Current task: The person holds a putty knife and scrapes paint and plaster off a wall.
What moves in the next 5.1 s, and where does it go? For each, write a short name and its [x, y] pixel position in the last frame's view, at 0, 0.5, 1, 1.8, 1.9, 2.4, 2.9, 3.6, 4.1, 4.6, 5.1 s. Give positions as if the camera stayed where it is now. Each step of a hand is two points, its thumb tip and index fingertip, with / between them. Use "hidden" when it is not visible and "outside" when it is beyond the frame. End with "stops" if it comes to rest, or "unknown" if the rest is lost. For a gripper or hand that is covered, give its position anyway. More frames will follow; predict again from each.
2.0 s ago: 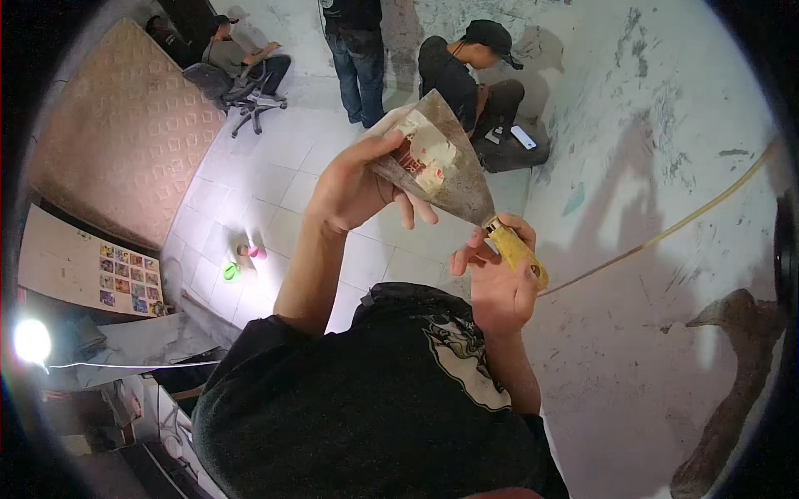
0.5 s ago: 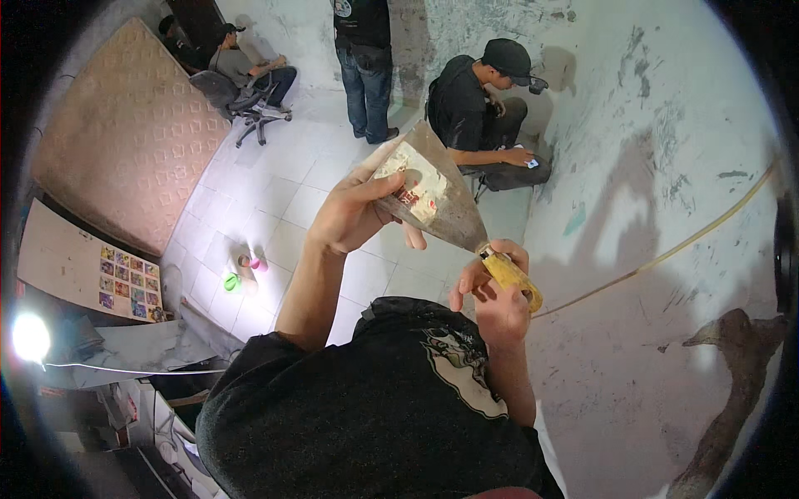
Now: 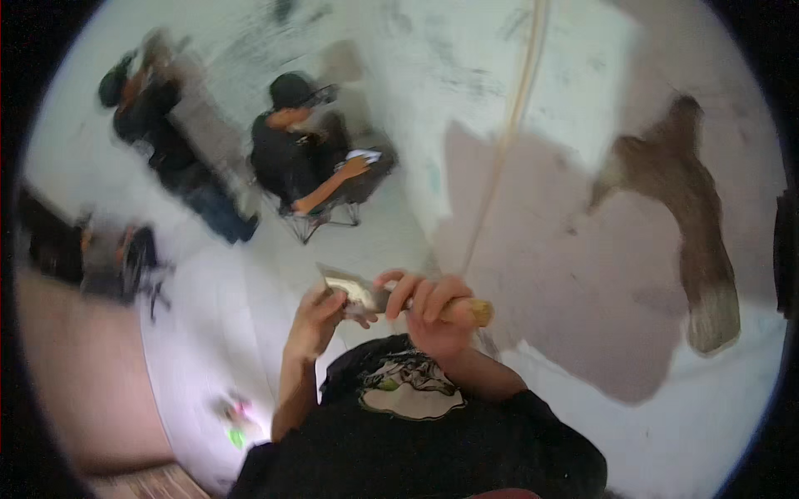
putty knife with yellow handle: [385, 298] [544, 320] [621, 332] [621, 338] [615, 322] [625, 304] [630, 316] [630, 314] [626, 322] [624, 303] [624, 300]
left hand: [344, 294]/[359, 287] [505, 294]/[513, 258] [585, 362]/[620, 304] [579, 347]/[616, 289] [579, 344]/[615, 285] [583, 345]/[620, 285] [590, 351]/[629, 290] [590, 351]/[627, 289] [582, 352]/[625, 292] [581, 353]/[620, 293] [578, 348]/[614, 297]
right hand: [465, 316]/[429, 321] [550, 380]/[551, 382] [630, 377]/[614, 390] [632, 377]/[615, 386] [631, 366]/[616, 377] [636, 334]/[627, 366] [651, 348]/[629, 377] [636, 340]/[630, 372] [642, 335]/[631, 339] [635, 339]/[622, 347] [621, 330]/[615, 324]

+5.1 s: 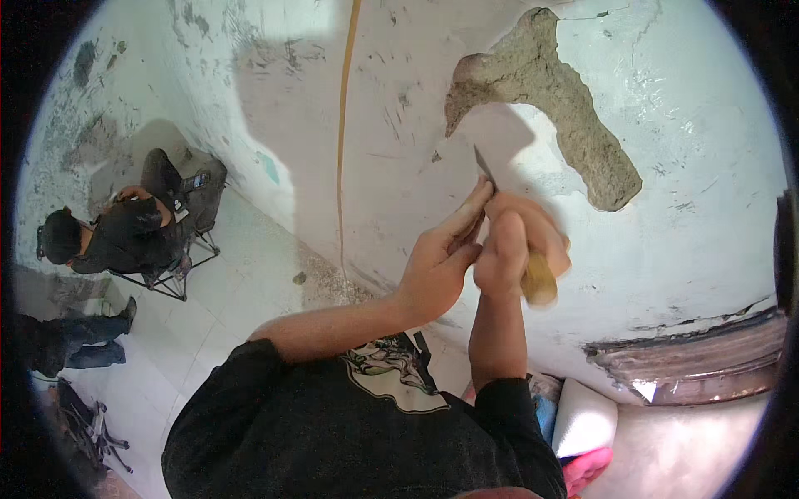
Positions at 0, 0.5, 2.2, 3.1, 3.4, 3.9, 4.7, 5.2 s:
putty knife with yellow handle: [494, 193] [505, 216] [489, 196] [412, 334] [422, 319] [417, 323] [408, 326] [409, 324]
left hand: [475, 253]/[483, 195] [477, 257]/[486, 200] [470, 245]/[472, 198] [386, 309]/[386, 303] [385, 316]/[394, 314] [380, 308]/[393, 313] [376, 303]/[395, 314] [378, 301]/[390, 309]
right hand: [507, 219]/[497, 217] [515, 230]/[504, 238] [496, 237]/[487, 243] [462, 337]/[439, 341] [502, 333]/[462, 324] [496, 339]/[456, 332] [487, 336]/[447, 332] [483, 333]/[446, 330]

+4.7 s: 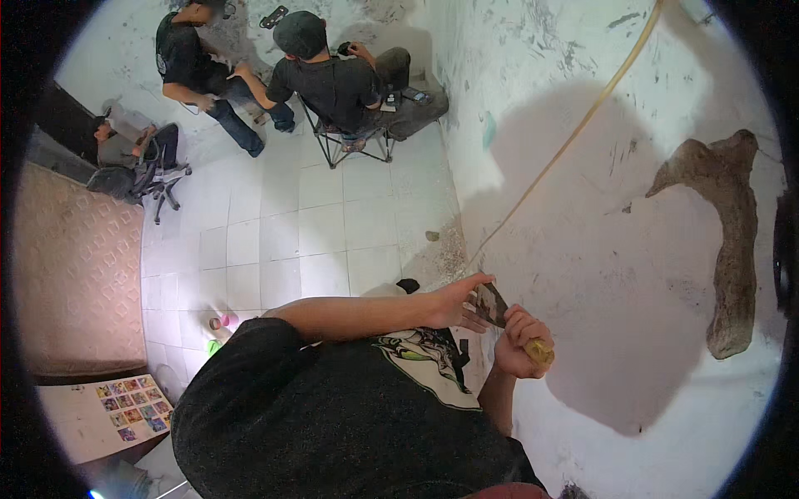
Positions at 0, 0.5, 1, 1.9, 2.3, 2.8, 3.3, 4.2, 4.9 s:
putty knife with yellow handle: [497, 312] [498, 312] [496, 303] [494, 289] [499, 285] [499, 276] [494, 275] [492, 280] [494, 290]
left hand: [490, 275]/[492, 300] [492, 276]/[492, 294] [486, 269]/[487, 288] [480, 256]/[481, 274] [486, 254]/[485, 274] [486, 242]/[485, 267] [478, 241]/[479, 262] [478, 246]/[481, 262] [484, 253]/[484, 272]
right hand: [547, 371]/[520, 342] [546, 366]/[521, 341] [544, 359]/[517, 333] [540, 325]/[516, 312] [544, 317]/[521, 305] [546, 309]/[524, 299] [543, 305]/[519, 296] [534, 311]/[517, 302] [546, 335]/[524, 323]

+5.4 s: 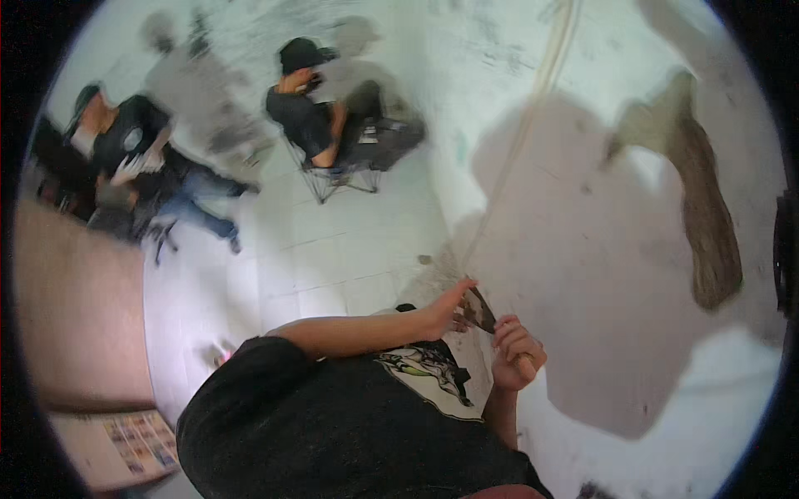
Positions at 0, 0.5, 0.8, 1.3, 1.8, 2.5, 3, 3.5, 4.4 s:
putty knife with yellow handle: [484, 318] [513, 310] [530, 280] [546, 207] [547, 184] [551, 187] [549, 180] [552, 183] [543, 165]
left hand: [475, 284]/[476, 300] [513, 291]/[511, 291] [524, 292]/[531, 253] [541, 246]/[556, 183] unknown
right hand: [527, 355]/[511, 355] [521, 347]/[512, 352] [526, 330]/[519, 337] [525, 251]/[531, 273] [546, 228]/[546, 253] [530, 207]/[541, 244] [538, 196]/[543, 232] [541, 192]/[545, 230] [520, 158]/[532, 204]

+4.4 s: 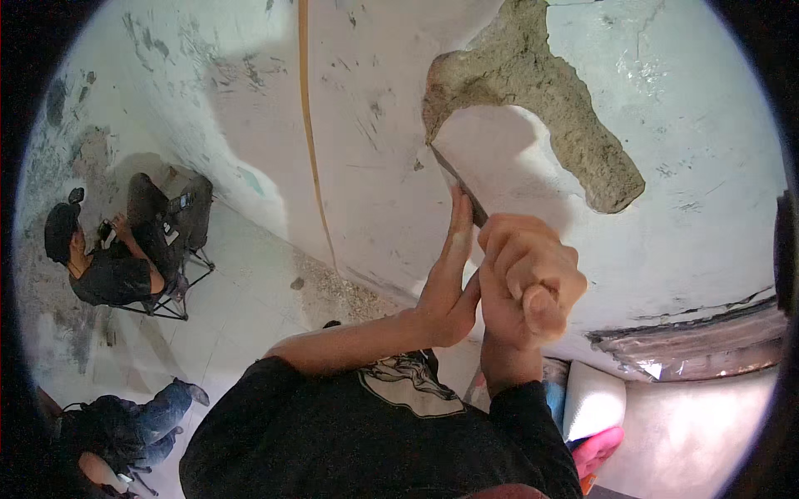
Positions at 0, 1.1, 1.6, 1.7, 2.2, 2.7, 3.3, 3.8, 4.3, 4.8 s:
putty knife with yellow handle: [477, 212] [484, 212] [495, 231] [493, 227] [497, 234] [495, 224] [501, 233] [495, 226] stops
left hand: [487, 269]/[468, 202] [485, 265]/[470, 202] [488, 274]/[479, 209] [489, 275]/[479, 210] [490, 282]/[481, 217] [489, 276]/[475, 211] [489, 280]/[478, 217] [488, 283]/[482, 221] [487, 286]/[479, 217] [486, 282]/[475, 214]
right hand: [537, 307]/[528, 304] [509, 313]/[519, 302] [504, 319]/[526, 308] [512, 330]/[532, 317] [545, 324]/[539, 311] [547, 327]/[539, 306] [539, 347]/[543, 321] [525, 328]/[539, 309] [518, 297]/[538, 302] [527, 315]/[534, 302]

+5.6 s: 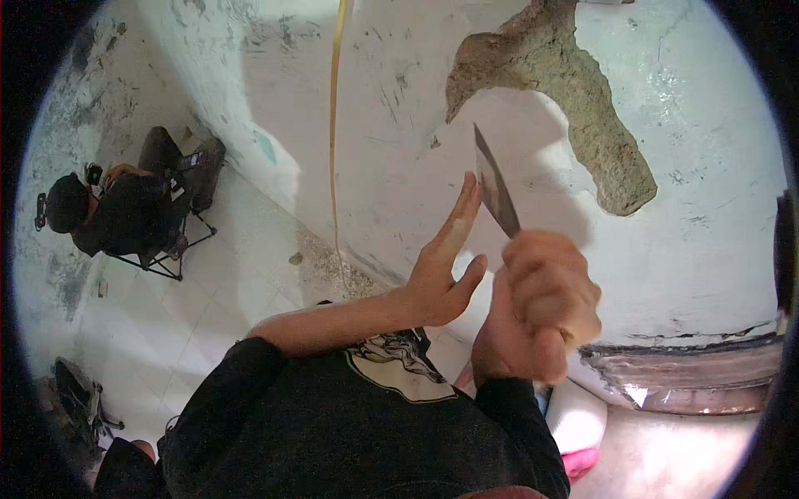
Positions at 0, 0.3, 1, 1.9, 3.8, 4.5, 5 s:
putty knife with yellow handle: [504, 210] [513, 207] [509, 222] [499, 208] [435, 282] [401, 305] [399, 319]
right hand: [508, 271]/[524, 295] [515, 283]/[530, 301] [504, 246]/[513, 283] [503, 301]/[516, 294] [462, 295]/[460, 305] [440, 304]/[437, 304] [399, 303]/[389, 318]

